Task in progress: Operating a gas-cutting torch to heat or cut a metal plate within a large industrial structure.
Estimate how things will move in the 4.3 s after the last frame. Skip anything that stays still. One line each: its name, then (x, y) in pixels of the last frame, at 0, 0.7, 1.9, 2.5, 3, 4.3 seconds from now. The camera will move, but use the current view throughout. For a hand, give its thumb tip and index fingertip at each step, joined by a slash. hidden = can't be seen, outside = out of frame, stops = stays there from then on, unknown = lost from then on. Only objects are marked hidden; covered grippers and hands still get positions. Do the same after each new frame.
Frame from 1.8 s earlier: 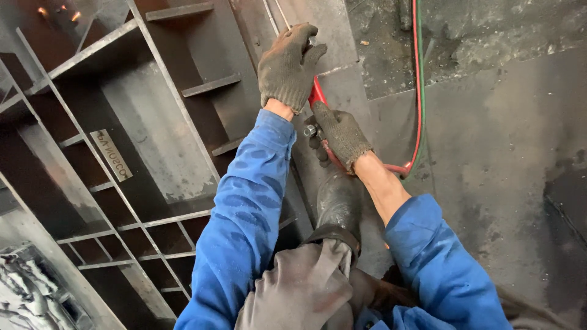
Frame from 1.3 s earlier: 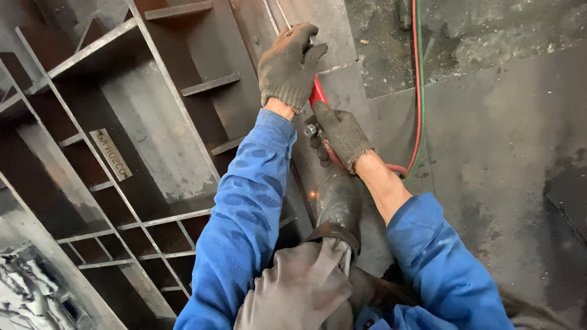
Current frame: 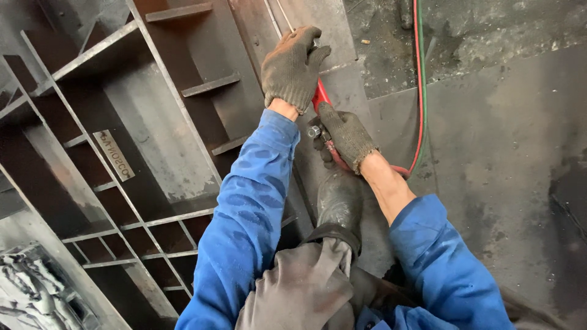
right hand: (322, 104)/(314, 129) (324, 105)/(317, 130) (326, 105)/(317, 129) (327, 107)/(318, 130) (327, 108)/(327, 135) (328, 112)/(319, 133)

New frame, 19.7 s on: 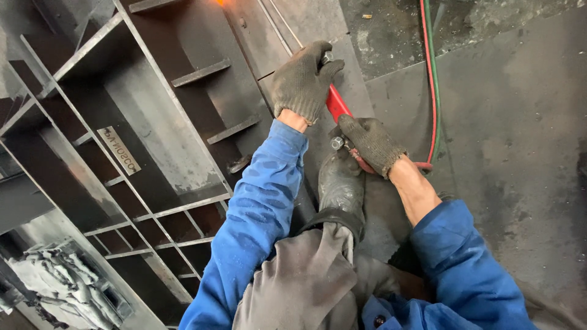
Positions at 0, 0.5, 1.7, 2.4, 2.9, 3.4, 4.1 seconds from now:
gas cutting torch with red handle: (334, 101) (334, 102) (336, 103) (337, 105) (337, 107) (341, 108) (366, 121)
left hand: (343, 65)/(327, 48) (343, 67)/(327, 48) (343, 70)/(329, 52) (344, 70)/(330, 53) (345, 71)/(329, 55) (348, 72)/(333, 56) (361, 54)/(361, 33)
right hand: (341, 120)/(336, 138) (342, 121)/(336, 138) (342, 123)/(339, 142) (345, 123)/(339, 142) (345, 125)/(349, 149) (348, 126)/(341, 144) (382, 137)/(378, 153)

